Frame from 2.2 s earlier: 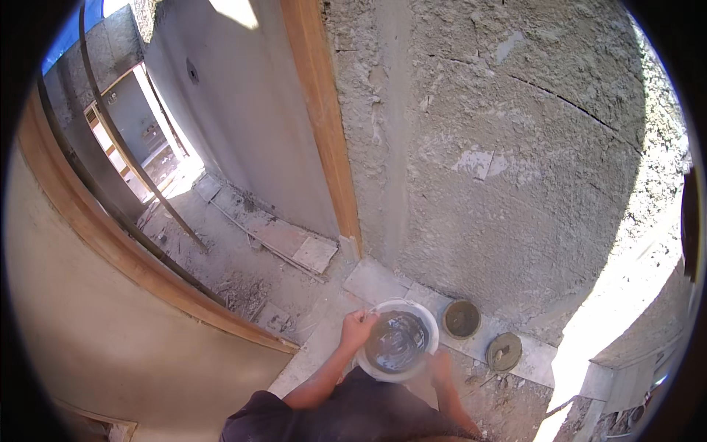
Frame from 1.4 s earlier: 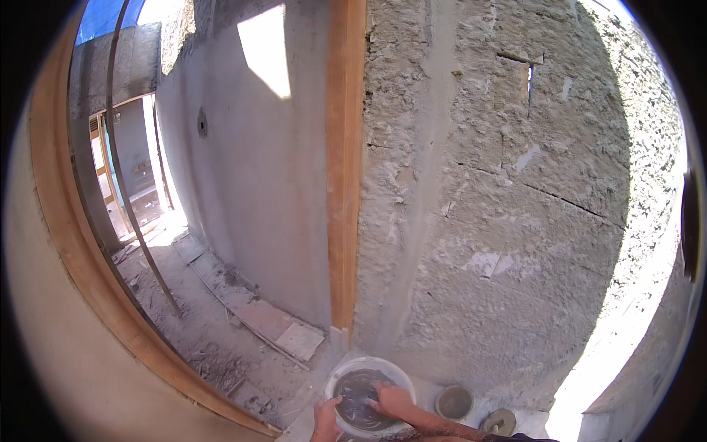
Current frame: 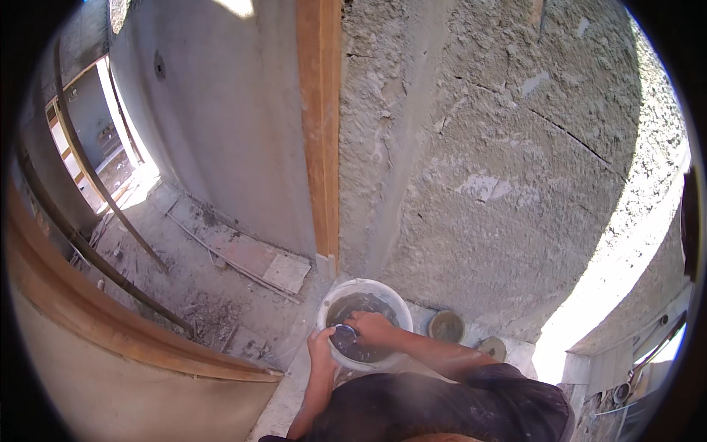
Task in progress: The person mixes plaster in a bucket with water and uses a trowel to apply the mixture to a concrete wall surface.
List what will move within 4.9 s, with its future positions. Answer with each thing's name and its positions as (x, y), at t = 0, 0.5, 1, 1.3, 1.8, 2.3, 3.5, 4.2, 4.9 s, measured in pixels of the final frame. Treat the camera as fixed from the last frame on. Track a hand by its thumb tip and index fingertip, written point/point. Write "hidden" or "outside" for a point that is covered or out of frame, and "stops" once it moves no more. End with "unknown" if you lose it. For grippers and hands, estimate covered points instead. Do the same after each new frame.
white water bucket: (365, 324) (355, 320) (348, 300) (348, 303) (354, 306) (345, 301) (343, 319) (363, 319) (389, 297)
clear plastic cup: (345, 335) (343, 315) outside (361, 157) (344, 304) (387, 7) (380, 133) (378, 228) (360, 301)
left hand: (333, 330)/(334, 318) (325, 328)/(322, 315) (323, 312)/(318, 302) (320, 313)/(316, 302) (322, 320)/(321, 313) (318, 320)/(321, 312) (316, 330)/(311, 318) (336, 329)/(331, 319) (366, 313)/(357, 304)
right hand: (360, 342)/(343, 320) (344, 325)/(342, 303) outside (360, 168)/(360, 142) (354, 308)/(352, 294) outside (374, 122)/(377, 91) (378, 216)/(374, 210) (389, 295)/(386, 286)

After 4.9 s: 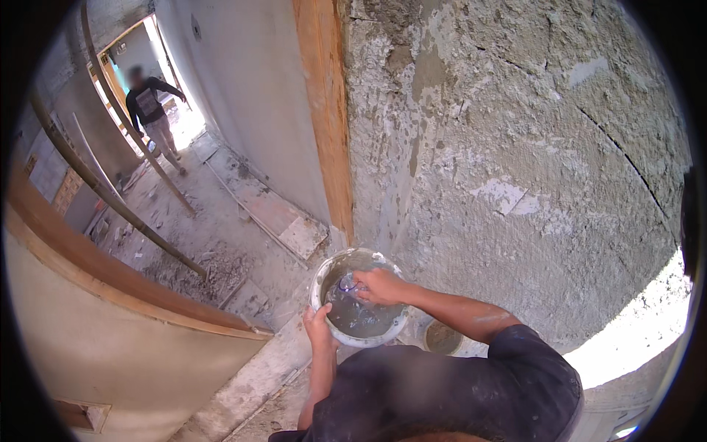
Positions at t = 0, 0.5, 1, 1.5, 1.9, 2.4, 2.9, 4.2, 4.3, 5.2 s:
white water bucket: (360, 297) (349, 319) (354, 339) (331, 387) (373, 365) (374, 372) (383, 390) (404, 350) (404, 351) (369, 358)
clear plastic cup: (351, 286) (369, 106) (343, 317) (381, 156) (350, 351) (381, 186) (366, 369) (392, 321) (389, 304) (371, 341)
left hand: (329, 307)/(326, 294) (321, 334)/(313, 320) (324, 354)/(320, 341) (310, 404)/(303, 394) (349, 383)/(342, 371) (352, 392)/(344, 382) (362, 410)/(352, 400) (384, 367)/(378, 359) (385, 368)/(378, 360) (349, 377)/(341, 369)
right hand: (359, 296)/(360, 284) (367, 106)/(374, 101) (349, 337)/(350, 325) (387, 160)/(402, 131) (369, 370)/(367, 359) (395, 190)/(403, 180) (379, 390)/(377, 381) (399, 318)/(399, 312) (394, 297)/(397, 294) (373, 341)/(371, 334)

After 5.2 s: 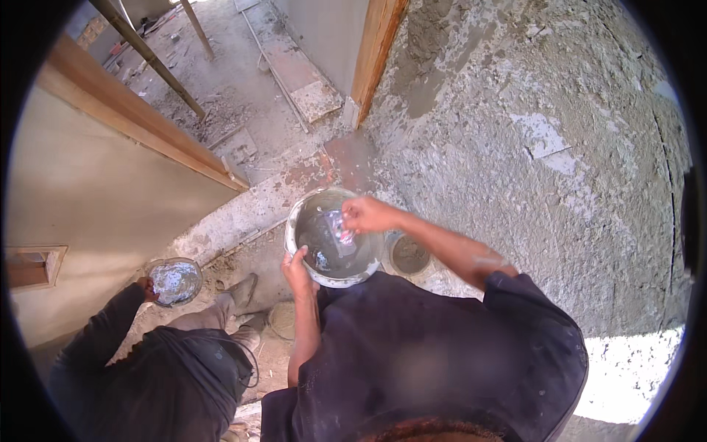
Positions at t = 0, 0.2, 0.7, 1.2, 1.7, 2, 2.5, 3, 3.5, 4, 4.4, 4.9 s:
white water bucket: (334, 236) (298, 237) (293, 205) (328, 227) (342, 261) (330, 315) (299, 335) (270, 321) (193, 303) (178, 273) (195, 232) (195, 241)
clear plastic cup: (341, 229) (410, 120) (320, 239) (401, 132) (327, 267) (327, 267) (327, 267) hidden hidden hidden hidden hidden
left hand: (305, 250)/(300, 238) (277, 244)/(274, 232) (269, 217)/(268, 209) (301, 238)/(297, 229) (312, 267)/(309, 253) (302, 315)/(299, 302) (276, 335)/(273, 325) (270, 289)/(266, 278) (185, 276)/(204, 253) (256, 303)/(251, 314) (249, 298)/(239, 315) (245, 307)/(243, 321)
right hand: (345, 219)/(346, 211) (403, 108)/(405, 116) (296, 217)/(302, 213) (393, 117)/(399, 117) (350, 276)/(347, 256) (319, 354)/(325, 338) (302, 364)/(297, 350) (256, 284)/(236, 281) (196, 275)/(192, 274) (189, 250)/(193, 248) (210, 229)/(213, 226) (241, 267)/(238, 258)

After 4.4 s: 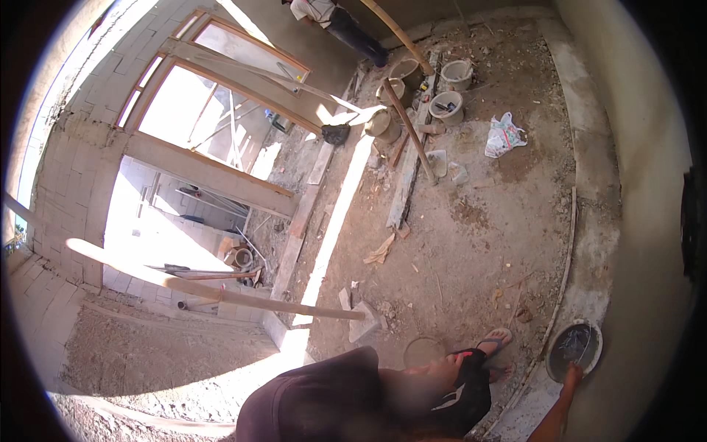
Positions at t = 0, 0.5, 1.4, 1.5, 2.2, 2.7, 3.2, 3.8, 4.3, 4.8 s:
pointed trowel: hidden hidden (328, 422) (328, 422) (328, 422) (328, 422) (328, 422) (328, 422) (326, 421) outside
left hand: (449, 390)/(454, 354) (446, 381)/(445, 352) (426, 418)/(449, 408) (432, 425)/(456, 413) (461, 436)/(479, 427) outside outside (362, 437)/(370, 428) outside/(378, 437) outside
right hand: (565, 358)/(564, 360) (498, 374)/(512, 368) (505, 317)/(506, 301) (483, 323)/(485, 309) (429, 394)/(437, 377) (400, 422)/(411, 406) (348, 426)/(352, 423) (332, 406)/(333, 396) (326, 399)/(324, 397) outside

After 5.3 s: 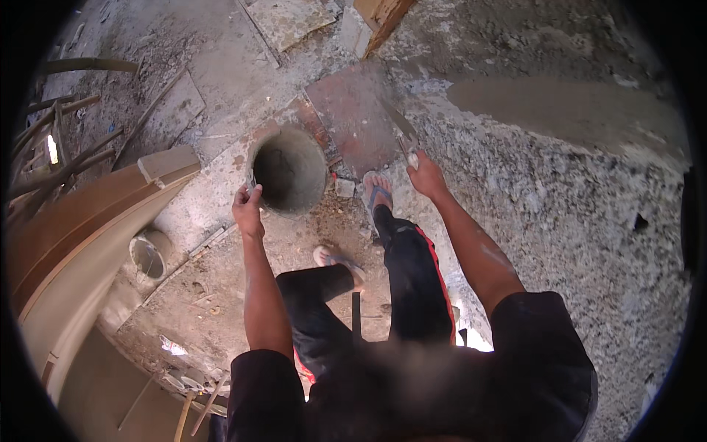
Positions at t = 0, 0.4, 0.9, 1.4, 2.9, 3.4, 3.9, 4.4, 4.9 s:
gray mortar bucket: (287, 169) (285, 166) (279, 162) (288, 164) (283, 163) (286, 165) (285, 163) (276, 167) (238, 185)
pointed trowel: (402, 128) (377, 107) (354, 120) (279, 143) (404, 136) (398, 130) (265, 133) (405, 151) (382, 126)
left hand: (259, 186)/(254, 183) (263, 190)/(243, 188) (260, 178)/(247, 174) (252, 159)/(246, 154) (240, 176)/(238, 172) (246, 176)/(241, 173) (243, 178)/(241, 174) (244, 183)/(240, 179) (224, 212)/(209, 210)
right hand: (409, 167)/(418, 155) (381, 123)/(387, 113) (374, 143)/(377, 133) (307, 142)/(302, 139) (405, 161)/(412, 152) (395, 140)/(404, 133) (288, 160)/(286, 131) (404, 172)/(411, 164) (374, 138)/(382, 129)

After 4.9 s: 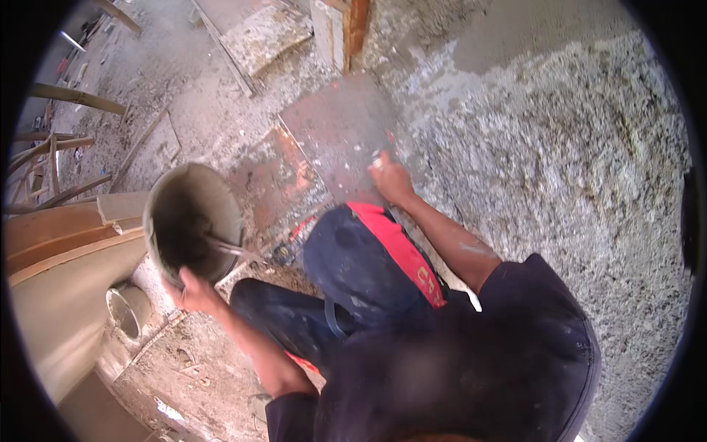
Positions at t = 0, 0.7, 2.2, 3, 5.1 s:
gray mortar bucket: (193, 227) (210, 230) (268, 201) (245, 205) (258, 188)
pointed trowel: (382, 149) (317, 146) (290, 206) (258, 206) (277, 199)
left hand: (187, 264)/(171, 259) (195, 265)/(178, 257) (246, 203)/(237, 198) (201, 221)/(209, 213) (217, 190)/(220, 184)
right hand: (375, 168)/(385, 157) (345, 184)/(346, 168) (312, 208)/(316, 197) (314, 208)/(311, 197) (306, 188)/(306, 183)

